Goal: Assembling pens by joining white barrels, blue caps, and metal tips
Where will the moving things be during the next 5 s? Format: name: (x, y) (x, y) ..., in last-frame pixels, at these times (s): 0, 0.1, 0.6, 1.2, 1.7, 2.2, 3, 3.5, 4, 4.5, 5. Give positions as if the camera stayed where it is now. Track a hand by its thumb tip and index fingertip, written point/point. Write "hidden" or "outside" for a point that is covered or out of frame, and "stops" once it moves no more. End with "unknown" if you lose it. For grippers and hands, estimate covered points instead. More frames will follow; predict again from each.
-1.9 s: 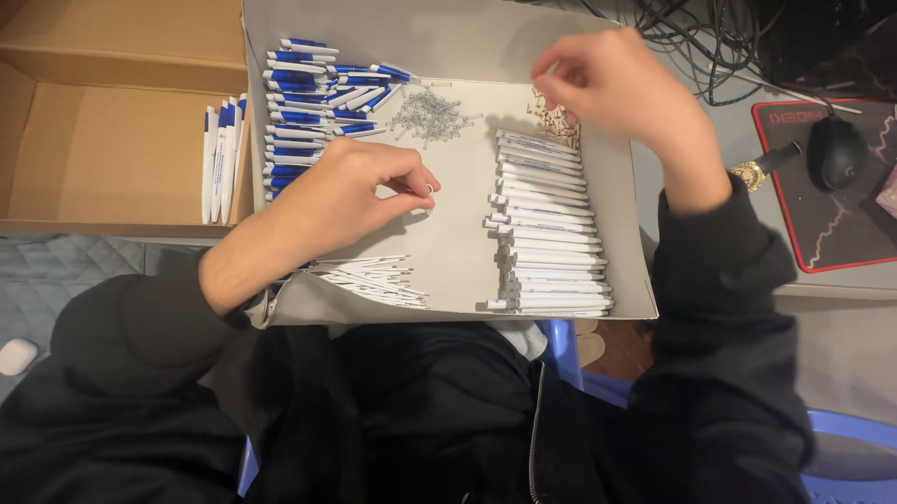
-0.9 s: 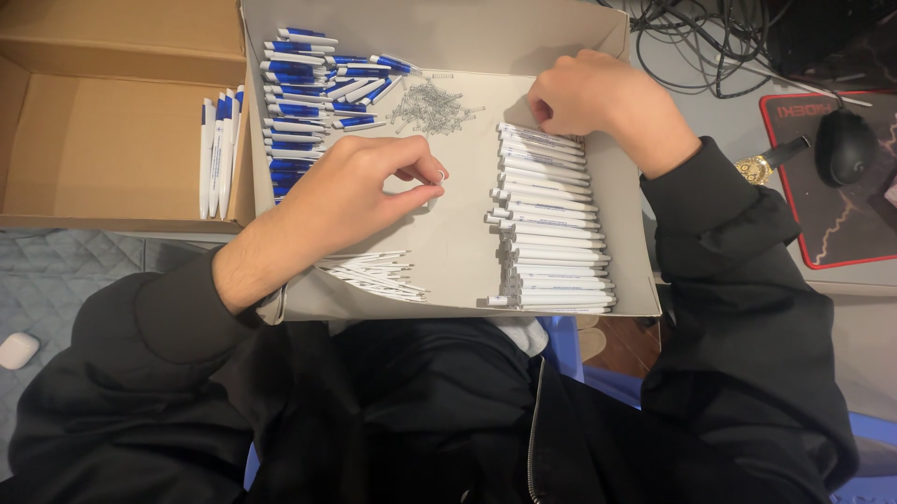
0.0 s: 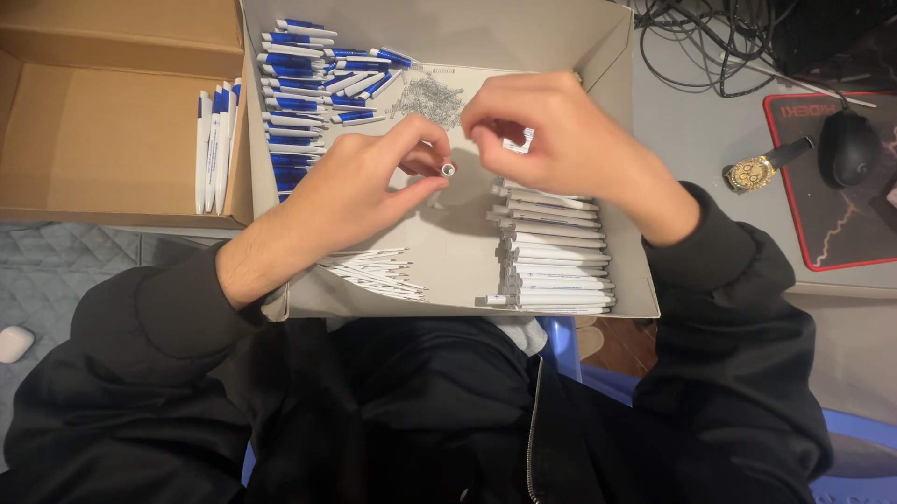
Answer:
white pen barrel: (443, 179) (443, 180) (444, 174) (440, 181) (441, 180) (448, 185) (468, 167) (470, 170) (478, 173) (480, 183) (478, 190)
blue pen cap with white clip: hidden hidden hidden hidden hidden hidden (402, 155) (406, 181) (412, 180) (417, 189) (416, 195)
small cream plastic pen insert: (468, 137) (456, 153) (448, 166) hidden hidden hidden (434, 166) (432, 172) (435, 175) hidden hidden
left hand: (442, 186)/(440, 158) (443, 188)/(437, 158) (439, 184)/(430, 160) (404, 167)/(412, 154) (304, 177)/(304, 180) (303, 183)/(299, 188) (390, 158)/(423, 153) (405, 188)/(444, 159) (409, 186)/(449, 163) (426, 196)/(451, 172) (434, 205)/(442, 182)
right hand: (485, 130)/(476, 146) (467, 145)/(457, 156) (457, 164)/(449, 164) (458, 164)/(447, 159) (456, 162)/(437, 149) (450, 185)/(444, 181) (462, 178)/(472, 180) (464, 179)/(455, 179) (463, 183)/(460, 182) (459, 197)/(463, 197) (454, 204)/(484, 207)

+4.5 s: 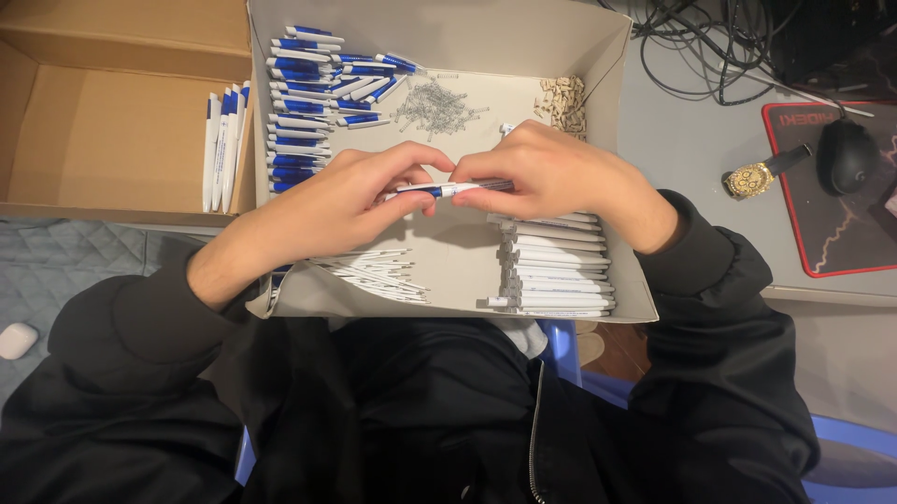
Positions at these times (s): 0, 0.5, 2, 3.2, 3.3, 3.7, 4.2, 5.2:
white pen barrel: (481, 186) (479, 193) (468, 215) (467, 206) (467, 209) (467, 209) (473, 207) (473, 213)
blue pen cap with white clip: (419, 192) (418, 197) (382, 210) (390, 208) (392, 211) (393, 213) stops
left hand: (428, 198)/(453, 175) (435, 207)/(444, 185) (397, 213)/(413, 203) (423, 222)/(430, 199) (424, 227)/(431, 204) (424, 228)/(430, 211) (422, 220)/(429, 217) (423, 219)/(432, 209)
right hand: (460, 200)/(464, 200) (455, 207)/(484, 210) (533, 212)/(513, 206) (527, 203)/(512, 211) (528, 205)/(515, 219) (527, 202)/(518, 221) (530, 208)/(515, 196) (532, 214)/(533, 216)

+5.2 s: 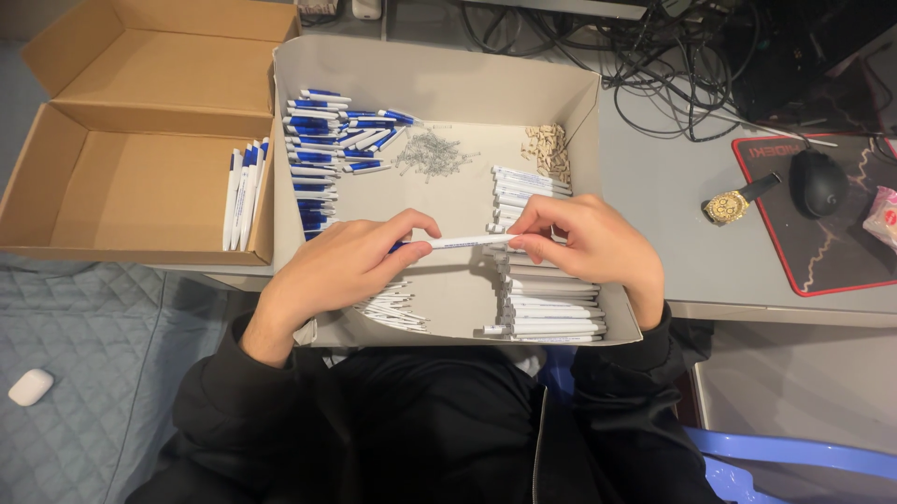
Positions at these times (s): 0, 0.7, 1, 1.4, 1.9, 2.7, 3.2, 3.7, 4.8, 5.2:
left hand: (420, 248)/(429, 240) (424, 266)/(432, 236) (425, 261)/(432, 238) (424, 254)/(430, 241) (420, 250)/(427, 248) (421, 246)/(424, 255) (423, 268)/(429, 241) (425, 263)/(427, 246) (418, 245)/(421, 262) (426, 265)/(427, 253)
right hand: (521, 241)/(521, 243) (521, 235)/(524, 245) (518, 237)/(522, 249) (518, 233)/(523, 252) (518, 232)/(527, 256) (516, 243)/(514, 242) (518, 242)/(520, 252) (518, 237)/(525, 257) (509, 247)/(501, 253) (509, 251)/(501, 263)

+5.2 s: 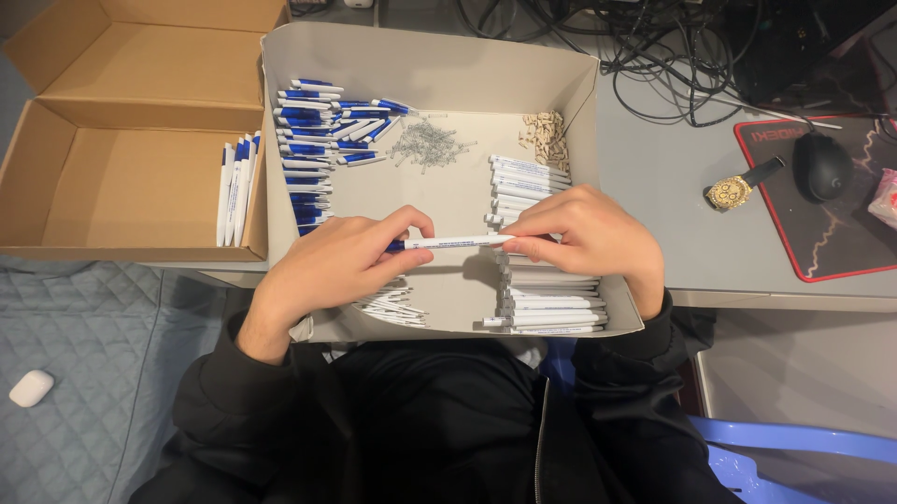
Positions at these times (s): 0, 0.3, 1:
right hand: (507, 241)/(499, 254) (507, 246)/(510, 261) (508, 235)/(539, 268)

